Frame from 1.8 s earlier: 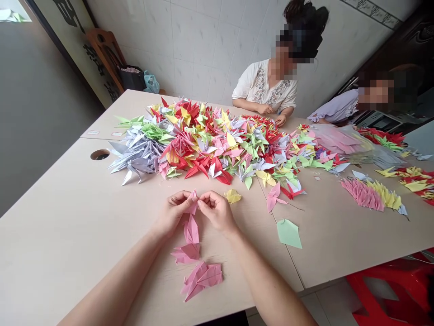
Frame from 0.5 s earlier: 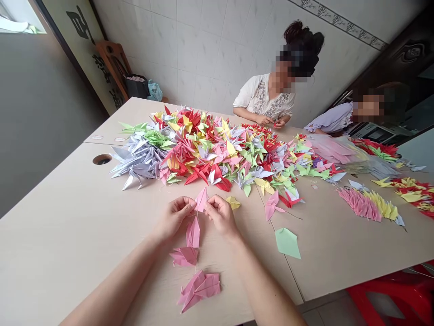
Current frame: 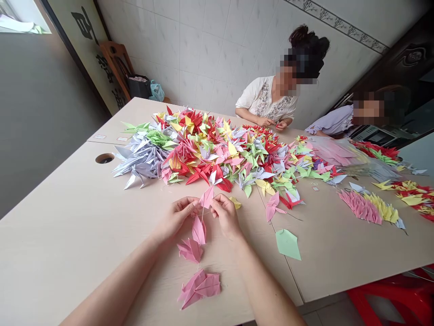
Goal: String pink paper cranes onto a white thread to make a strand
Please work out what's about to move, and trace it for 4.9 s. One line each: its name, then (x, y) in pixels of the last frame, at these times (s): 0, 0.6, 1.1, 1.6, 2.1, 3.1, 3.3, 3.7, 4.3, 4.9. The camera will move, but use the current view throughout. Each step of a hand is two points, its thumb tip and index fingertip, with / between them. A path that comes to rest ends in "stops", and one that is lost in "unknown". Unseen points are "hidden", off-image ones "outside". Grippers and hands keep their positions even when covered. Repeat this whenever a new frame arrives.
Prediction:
strand of pink paper cranes on white thread: (197, 248) (197, 250) (197, 250) (196, 246) (197, 243) (199, 249) (198, 250) (198, 251) (200, 248) (200, 239)
left hand: (198, 201)/(202, 204) (202, 205)/(202, 209) (203, 208)/(205, 201) (190, 197)/(197, 198) (184, 198)/(192, 199) (203, 205)/(203, 207) (197, 199)/(198, 204) (187, 192)/(197, 198) (199, 204)/(196, 208) (199, 216)/(198, 218)

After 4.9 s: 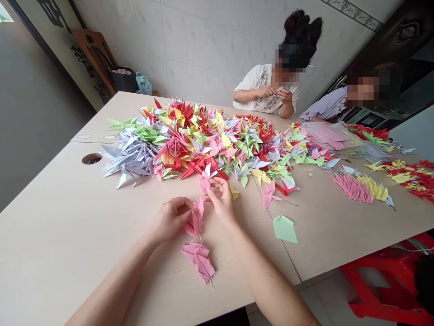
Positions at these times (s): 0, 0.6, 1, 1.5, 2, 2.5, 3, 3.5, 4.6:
strand of pink paper cranes on white thread: (197, 233) (194, 221) stops
left hand: (195, 210)/(194, 212) (194, 199)/(191, 198) (193, 218)/(195, 195) (192, 198)/(187, 205) (188, 195)/(188, 203) (190, 197)/(190, 195) (182, 193)/(183, 199) (181, 194)/(182, 201) (185, 196)/(188, 200)
right hand: (208, 188)/(214, 181) (198, 199)/(201, 200) (205, 192)/(209, 193) (202, 195)/(204, 192) (190, 202)/(194, 198) (200, 192)/(199, 194) (206, 205)/(195, 182) (206, 199)/(206, 201) (202, 200)/(205, 202)

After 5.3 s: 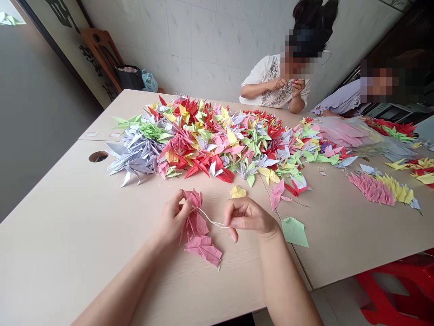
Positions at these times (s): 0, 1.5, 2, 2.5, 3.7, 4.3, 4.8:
strand of pink paper cranes on white thread: (197, 227) (190, 205) (192, 203) (191, 207) (194, 209) (194, 214) (194, 214)
left hand: (194, 198)/(193, 205) (167, 184)/(163, 191) (172, 185)/(172, 188) (176, 186)/(179, 186) (195, 200)/(190, 193) (197, 202)/(187, 201) (199, 201)/(187, 204)
right hand: (228, 220)/(227, 223) (243, 185)/(240, 186) (233, 181)/(230, 181) (198, 206)/(197, 201) (205, 195)/(206, 192) (209, 201)/(207, 200) (204, 201)/(205, 199)

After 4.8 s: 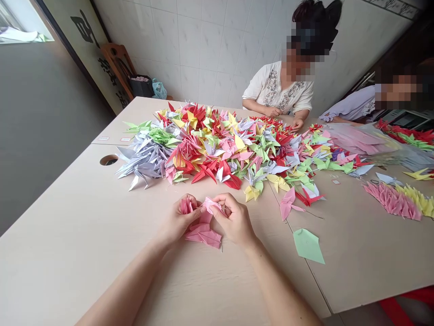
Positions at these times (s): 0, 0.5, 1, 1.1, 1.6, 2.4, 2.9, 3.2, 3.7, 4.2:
left hand: (207, 207)/(194, 210) (207, 211)/(197, 214) (211, 217)/(196, 217) (206, 210)/(190, 212) (199, 201)/(186, 205) (201, 205)/(190, 209) (205, 214)/(201, 204) (209, 218)/(207, 200) (210, 222)/(207, 196) (199, 197)/(199, 199)
right hand: (212, 207)/(212, 205) (216, 213)/(221, 203) (219, 203)/(215, 203) (219, 206)/(214, 207) (239, 200)/(235, 201) (260, 191)/(260, 188) (244, 195)/(241, 194) (204, 210)/(205, 217) (214, 208)/(213, 214) (212, 211)/(212, 213)

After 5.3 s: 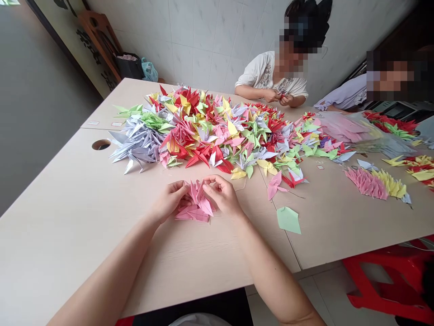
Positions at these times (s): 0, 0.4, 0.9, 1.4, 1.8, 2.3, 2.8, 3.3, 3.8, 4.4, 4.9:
strand of pink paper cranes on white thread: (195, 201) (196, 201) (197, 202) (197, 203) (196, 205) (196, 204) (195, 208) stops
left hand: (195, 184)/(193, 193) (196, 183)/(193, 190) (201, 193)/(199, 186) (200, 188)/(199, 192) (200, 192)/(200, 196) (199, 190)/(200, 194) (200, 193)/(199, 198) (201, 192)/(201, 196) (201, 192)/(201, 194) (202, 191)/(202, 192) (202, 191)/(198, 193)
right hand: (205, 185)/(203, 183) (202, 189)/(202, 186) (207, 182)/(207, 180) (202, 188)/(200, 183) (202, 188)/(200, 187) (202, 189)/(200, 184) (203, 191)/(203, 191) (202, 191)/(201, 192) (203, 191)/(201, 192) (204, 192)/(204, 193) (204, 187)/(204, 190)

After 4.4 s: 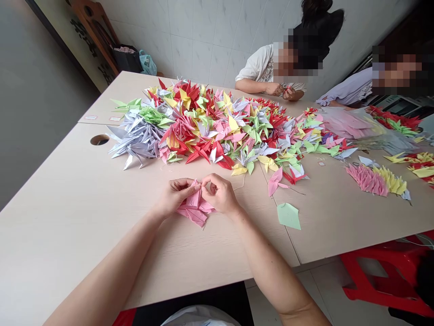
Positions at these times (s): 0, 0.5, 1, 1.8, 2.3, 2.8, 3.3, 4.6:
left hand: (202, 186)/(202, 188) (203, 186)/(198, 188) (204, 188)/(201, 190) (199, 184)/(199, 185) (201, 185)/(201, 187) (201, 186)/(201, 188) (200, 184)/(199, 186) (197, 181)/(193, 185)

